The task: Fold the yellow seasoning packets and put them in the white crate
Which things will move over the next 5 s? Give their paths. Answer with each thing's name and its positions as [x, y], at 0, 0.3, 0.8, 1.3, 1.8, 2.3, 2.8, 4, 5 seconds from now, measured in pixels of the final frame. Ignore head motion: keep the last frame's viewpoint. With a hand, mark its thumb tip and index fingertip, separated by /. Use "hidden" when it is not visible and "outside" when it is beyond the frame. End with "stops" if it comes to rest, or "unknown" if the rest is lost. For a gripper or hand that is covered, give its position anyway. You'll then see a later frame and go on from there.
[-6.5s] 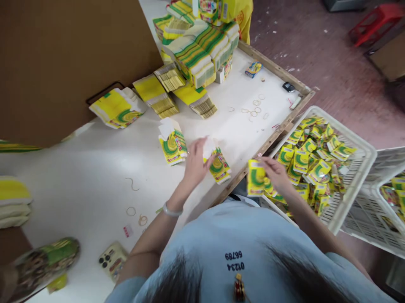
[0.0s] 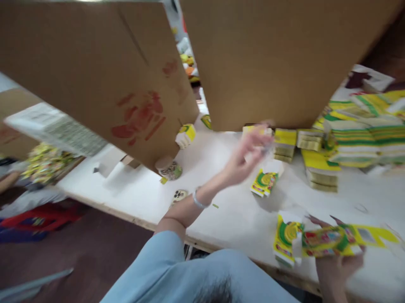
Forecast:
yellow and green packet: [334, 240] [308, 223] [281, 229] [277, 242] [277, 249] [280, 253] [283, 255] hidden hidden
left hand: [251, 150]/[255, 127] [301, 241]/[302, 207] [286, 227]/[292, 223] [280, 233]/[278, 216] [279, 236]/[280, 235] [277, 231]/[283, 239] [284, 237]/[288, 234] [309, 203]/[305, 199] outside
right hand: [334, 232]/[331, 221] [309, 223]/[305, 213] [298, 221]/[294, 211] unknown

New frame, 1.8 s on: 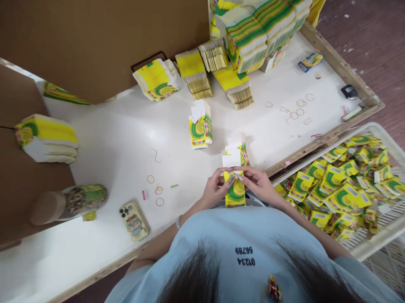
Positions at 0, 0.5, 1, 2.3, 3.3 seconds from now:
left hand: [231, 179]/[232, 174] [228, 178]/[236, 176] [235, 177]/[237, 170] [239, 133]/[235, 131] [295, 186]/[309, 173]
right hand: [239, 178]/[233, 173] [240, 190]/[235, 176] [241, 188]/[236, 172] [386, 170]/outside [318, 203]/[337, 203]

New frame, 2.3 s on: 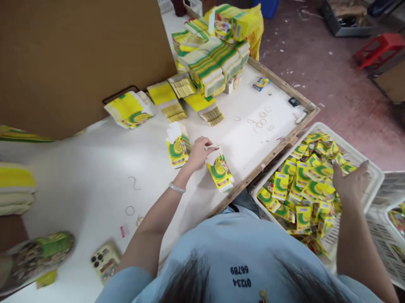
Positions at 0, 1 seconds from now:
left hand: [216, 148]/[212, 147] [274, 188]/[283, 173]
right hand: [335, 159]/[356, 150] [298, 199]/[313, 196]

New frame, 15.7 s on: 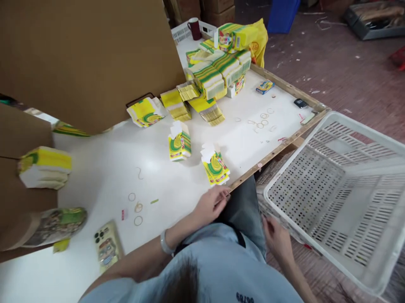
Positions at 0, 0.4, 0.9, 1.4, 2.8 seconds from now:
yellow and green packet: [215, 166] [211, 166] [209, 161] [212, 169] [211, 191]
left hand: [226, 197]/[231, 191] [187, 172]/[188, 171] [214, 174]/[216, 174] [211, 169]/[218, 165] [209, 182]/[216, 177]
right hand: [262, 213]/[261, 219] [212, 165]/[227, 170] [215, 154]/[219, 157] [219, 155]/[218, 161] [214, 192]/[212, 176]

